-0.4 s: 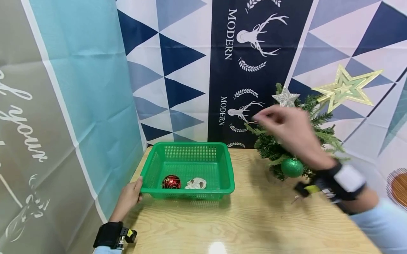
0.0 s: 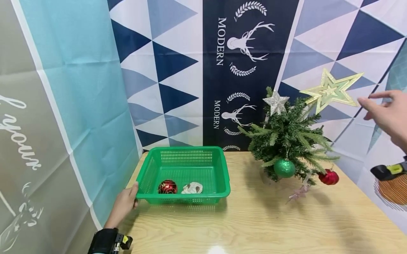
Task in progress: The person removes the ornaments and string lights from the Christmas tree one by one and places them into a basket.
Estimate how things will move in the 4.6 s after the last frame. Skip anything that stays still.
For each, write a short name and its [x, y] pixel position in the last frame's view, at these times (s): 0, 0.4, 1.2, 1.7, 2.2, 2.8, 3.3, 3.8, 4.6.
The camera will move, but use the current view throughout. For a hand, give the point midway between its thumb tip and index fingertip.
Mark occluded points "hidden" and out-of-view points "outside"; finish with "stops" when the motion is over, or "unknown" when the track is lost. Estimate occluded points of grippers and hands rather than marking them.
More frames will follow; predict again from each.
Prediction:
large gold star topper: [331, 90] [330, 91] [338, 64] [274, 91] [243, 113] [225, 129] [213, 141] [210, 149] [206, 157]

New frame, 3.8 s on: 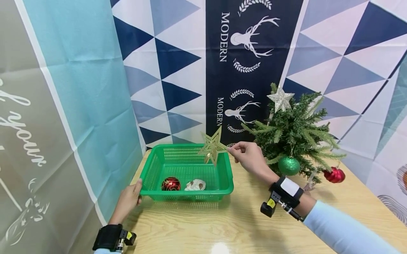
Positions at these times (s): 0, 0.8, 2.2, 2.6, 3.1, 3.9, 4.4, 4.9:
large gold star topper: [212, 146] [208, 155] [209, 164] [205, 168] [204, 173] [206, 174] [198, 176] [198, 176]
right hand: [235, 151] [231, 159] [228, 167] [225, 169] [223, 173] [228, 175] [237, 138] [302, 86]

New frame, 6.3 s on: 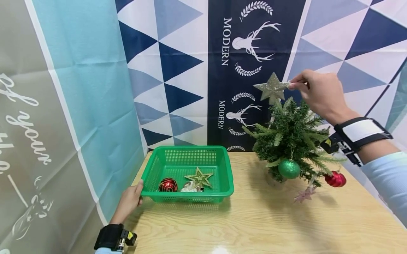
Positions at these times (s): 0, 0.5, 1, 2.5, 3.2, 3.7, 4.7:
silver glitter star: [273, 88] [239, 112] [222, 142] [213, 163] [211, 172] [209, 176] [208, 182]
right hand: [298, 84] [264, 109] [243, 140] [232, 161] [232, 170] [229, 177] [226, 180]

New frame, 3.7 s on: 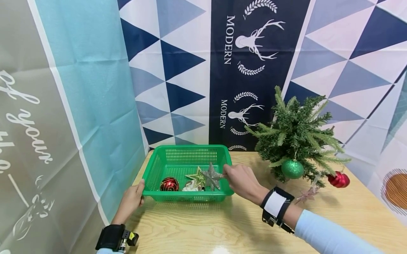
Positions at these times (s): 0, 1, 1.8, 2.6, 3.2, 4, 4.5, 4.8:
green glitter ball: [293, 169] [293, 169] [293, 169] [296, 166] [296, 164] [290, 163] [278, 158] [255, 156]
right hand: [231, 177] [228, 180] [300, 147] [308, 147] [310, 142] [296, 142] [280, 136] [269, 137]

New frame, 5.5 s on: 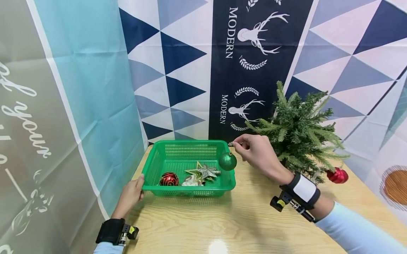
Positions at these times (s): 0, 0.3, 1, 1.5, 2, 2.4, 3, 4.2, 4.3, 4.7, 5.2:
green glitter ball: [228, 162] [224, 165] [208, 176] [202, 180] [210, 182] [214, 182] stops
pink glitter star ornament: [309, 190] [309, 190] [309, 190] [309, 190] [309, 190] [309, 190] [309, 190] [311, 192] [315, 192] [325, 186] [317, 190]
right hand: [241, 144] [232, 149] [217, 161] [210, 167] [210, 172] [280, 170] [326, 177] [329, 175] [332, 174] [344, 166] [336, 168]

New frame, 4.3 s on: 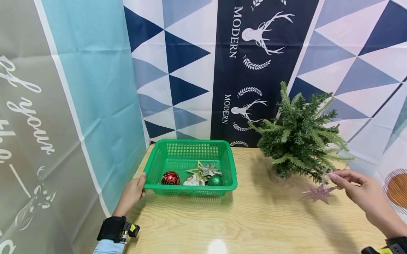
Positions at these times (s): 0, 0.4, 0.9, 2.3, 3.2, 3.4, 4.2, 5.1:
pink glitter star ornament: [319, 193] [329, 188] [320, 191] [257, 172] [226, 172] [222, 175] [202, 180] [199, 179]
right hand: [336, 177] [348, 168] [340, 170] [270, 153] [234, 155] [229, 157] [208, 163] [203, 167]

